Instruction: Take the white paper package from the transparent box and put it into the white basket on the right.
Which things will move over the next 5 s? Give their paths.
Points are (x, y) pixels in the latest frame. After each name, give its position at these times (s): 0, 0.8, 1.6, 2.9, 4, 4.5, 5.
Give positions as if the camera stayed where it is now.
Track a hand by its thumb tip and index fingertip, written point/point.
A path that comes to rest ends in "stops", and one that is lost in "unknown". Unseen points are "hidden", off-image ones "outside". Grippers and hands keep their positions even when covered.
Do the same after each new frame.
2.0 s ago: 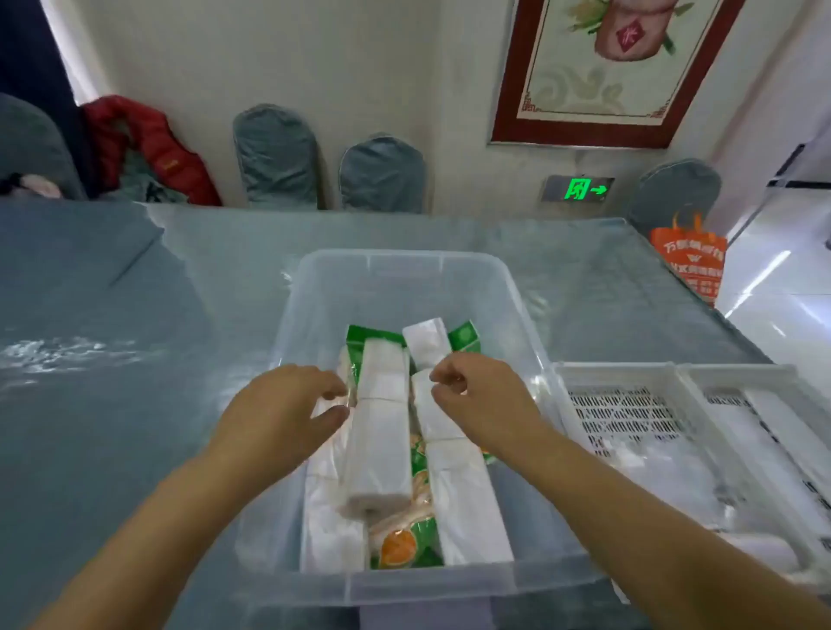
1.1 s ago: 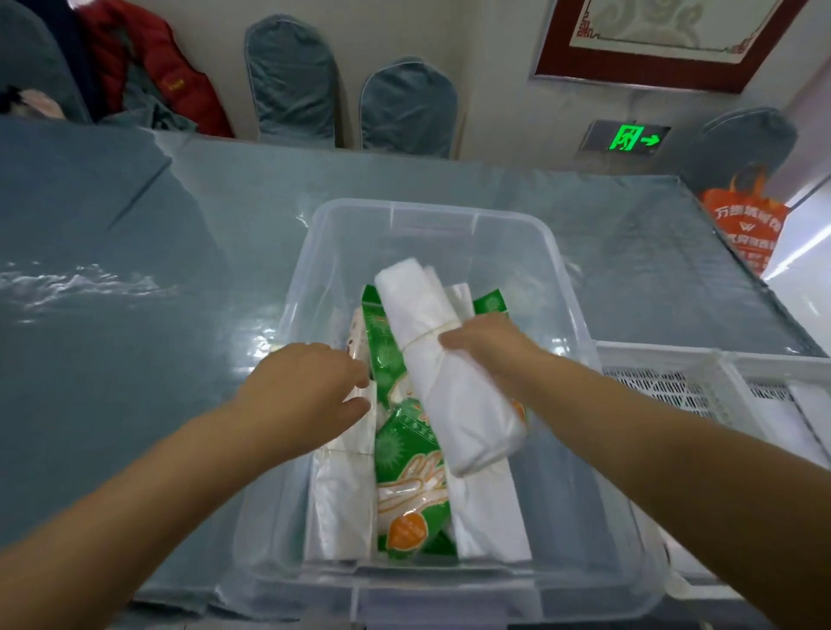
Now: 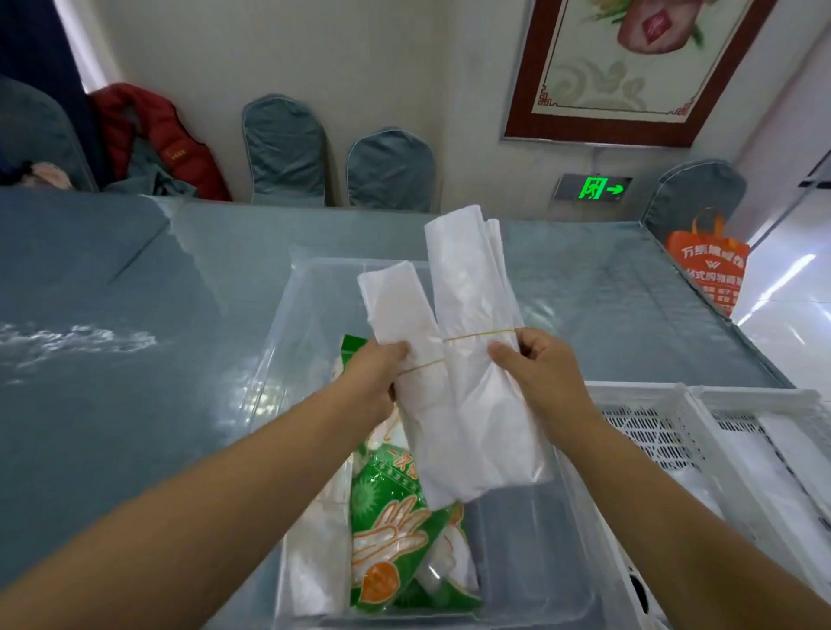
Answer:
large rubber-banded white bag bundle: (486, 346) (680, 409) outside outside (820, 477) (781, 446) (781, 446)
large rubber-banded white bag bundle: (415, 379) (678, 422) outside outside outside hidden hidden
flat folded white bag pack: (799, 457) (799, 457) (799, 457) (776, 475) (775, 486) outside outside
left hand: (412, 351)/(417, 334) (712, 361)/(706, 352) outside (814, 446)/(813, 433) (819, 453)/(807, 437) outside outside
right hand: (489, 345)/(489, 352) (716, 379)/(719, 364) outside outside outside outside outside

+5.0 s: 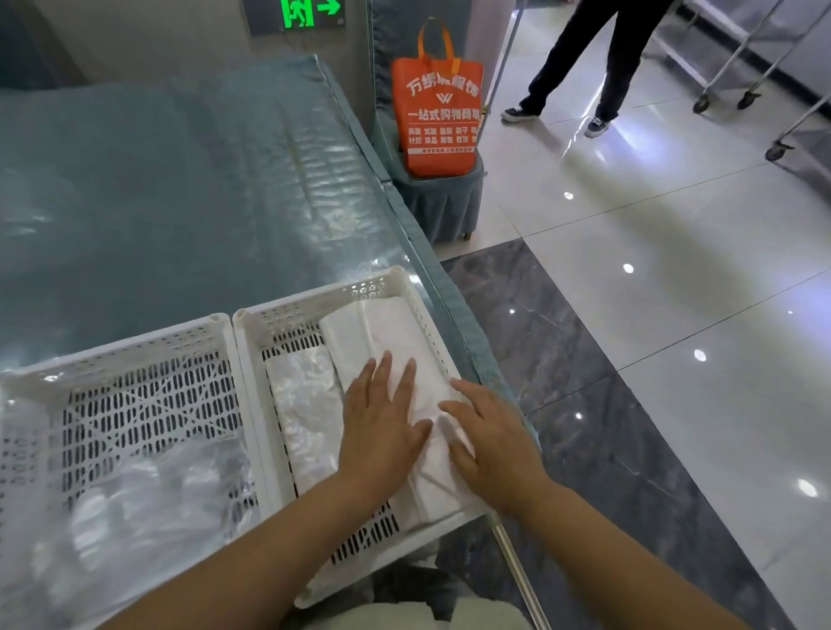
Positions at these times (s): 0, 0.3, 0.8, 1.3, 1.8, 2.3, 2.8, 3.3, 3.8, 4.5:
flat folded white bag pack: (415, 405) (416, 400) (422, 398) (411, 375) stops
left hand: (428, 413)/(407, 353) (454, 431)/(433, 372) (425, 393)/(399, 346) (138, 529)/(129, 488) unknown
right hand: (451, 438)/(444, 408) (468, 474)/(449, 418) (451, 416)/(441, 385) (246, 474)/(220, 455) outside unknown

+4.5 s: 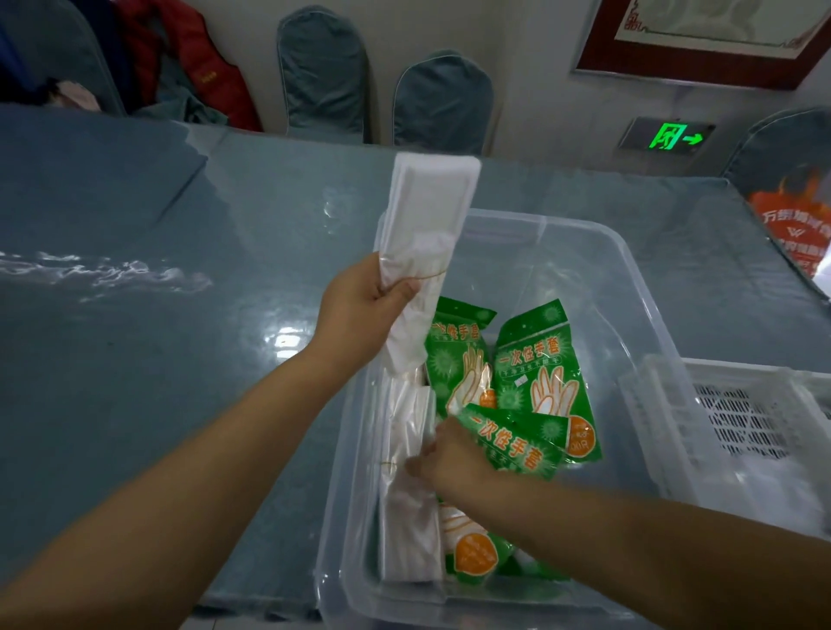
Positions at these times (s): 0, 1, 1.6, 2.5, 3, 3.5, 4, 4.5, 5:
small rubber-banded white bag bundle: (418, 266) (427, 267) (758, 316) outside outside outside outside outside outside
small rubber-banded white bag bundle: (409, 474) (419, 466) outside outside outside outside outside outside outside
left hand: (415, 279)/(414, 268) (414, 283)/(415, 271) (762, 295)/(771, 301) outside outside outside outside outside outside
right hand: (401, 463)/(430, 438) (424, 449)/(434, 434) outside outside outside outside outside outside outside

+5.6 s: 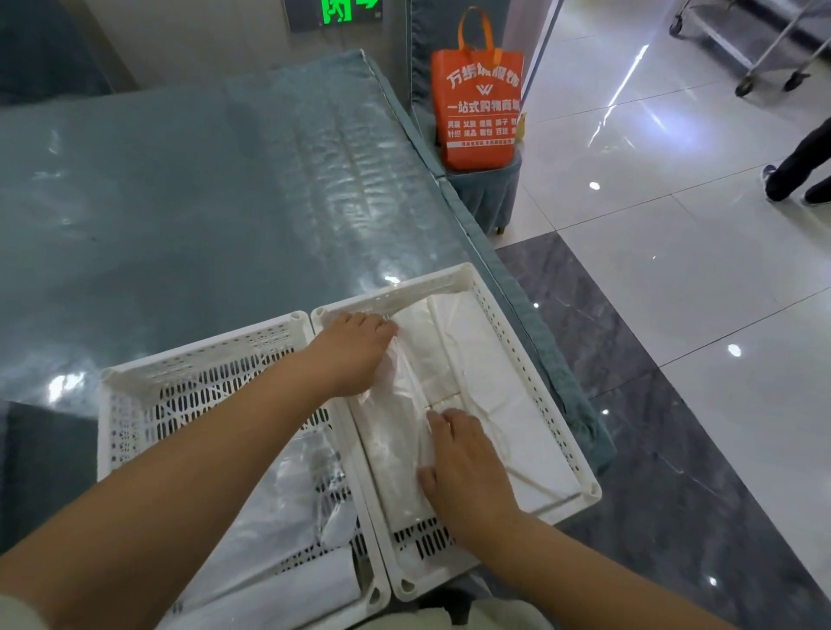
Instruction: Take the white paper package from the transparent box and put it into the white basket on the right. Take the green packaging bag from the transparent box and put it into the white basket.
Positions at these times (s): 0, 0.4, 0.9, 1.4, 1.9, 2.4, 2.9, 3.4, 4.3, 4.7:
thin translucent plastic bag pack: (396, 429) (393, 433) (423, 432) stops
left hand: (373, 357)/(396, 324) (393, 390)/(402, 336) (240, 453)/(240, 442) outside unknown
right hand: (423, 459)/(425, 410) (409, 451)/(404, 421) (339, 389)/(336, 391) outside outside outside outside outside outside outside

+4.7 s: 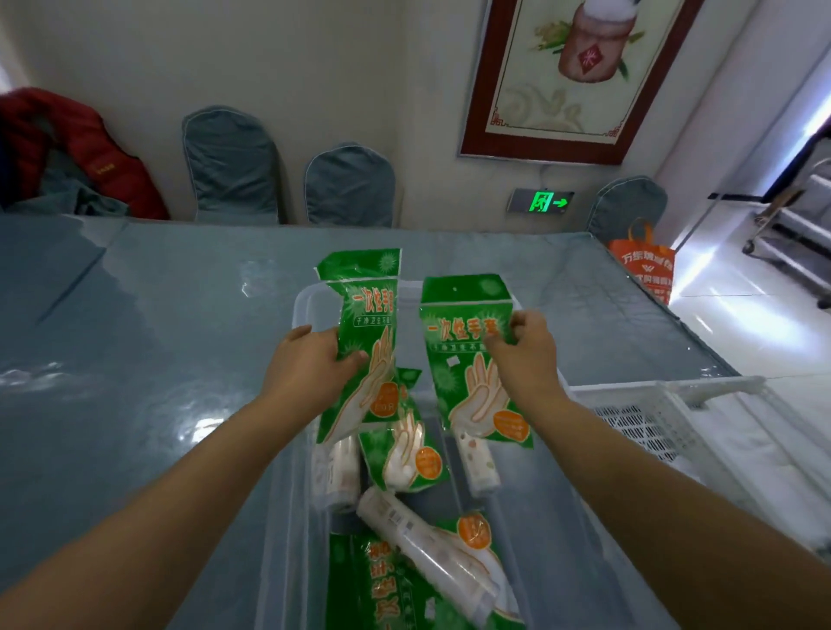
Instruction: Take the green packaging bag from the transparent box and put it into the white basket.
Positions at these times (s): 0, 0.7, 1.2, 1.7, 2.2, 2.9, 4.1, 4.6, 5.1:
green disposable glove packet: (362, 340) (525, 314) (780, 395) (705, 388) (636, 406) (607, 412) (613, 418) (642, 414) (632, 423)
green disposable glove packet: (474, 360) (583, 348) (800, 402) (727, 395) (648, 408) (616, 414) (621, 424) (648, 419) (637, 426)
left hand: (364, 345)/(356, 358) (590, 357)/(573, 325) (786, 354)/(750, 345) (671, 380)/(669, 368) (617, 399)/(625, 394) (586, 417)/(563, 380) (641, 447)/(632, 392) (660, 412)/(653, 383) (688, 391)/(667, 368)
right hand: (487, 329)/(500, 323) (626, 307)/(625, 305) outside/(817, 406) (768, 408)/(781, 401) (677, 397)/(671, 386) (635, 399)/(621, 370) (656, 394)/(646, 368) (690, 396)/(673, 381) (708, 384)/(697, 381)

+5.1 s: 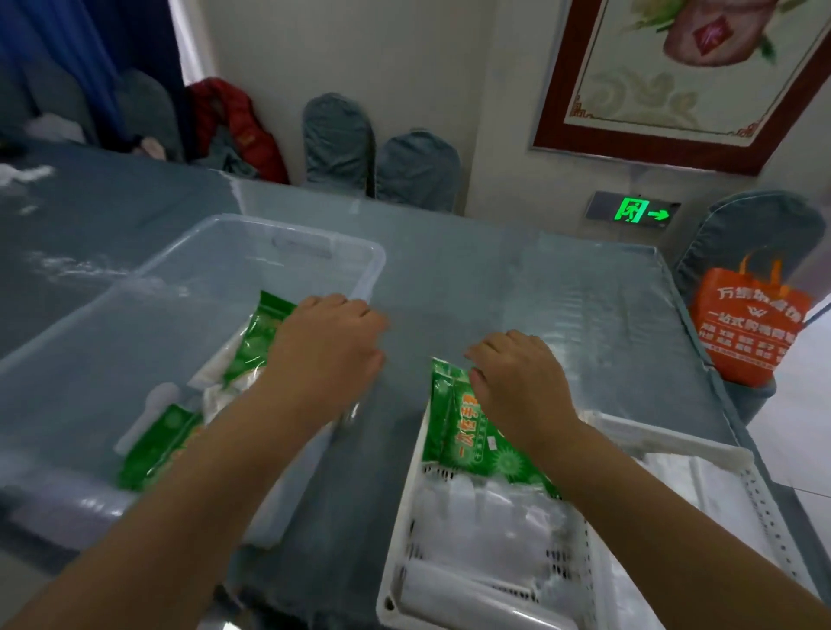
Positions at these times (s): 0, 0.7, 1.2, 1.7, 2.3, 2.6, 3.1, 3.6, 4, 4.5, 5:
green disposable glove packet: (256, 344) (256, 344) (259, 338) (209, 293) (229, 203) (346, 237) (537, 361) (524, 392) (494, 422) (492, 441) (491, 439)
left hand: (379, 345)/(381, 322) (106, 303)/(131, 283) (119, 312)/(144, 297) (133, 266)/(149, 259) (183, 183)/(178, 165) (278, 209)/(279, 188) (513, 320)/(520, 281) (504, 382)/(503, 366) (450, 410)/(444, 394) (467, 469)/(485, 419) (478, 472)/(506, 413)
right hand: (483, 372)/(476, 366) (223, 311)/(234, 308) (205, 362)/(237, 356) (189, 302)/(198, 305) (184, 228)/(259, 228) (369, 245)/(387, 268) (569, 357)/(580, 368) (564, 373)/(563, 373) (522, 391)/(524, 392) (509, 406)/(514, 410) (547, 390)/(545, 379)

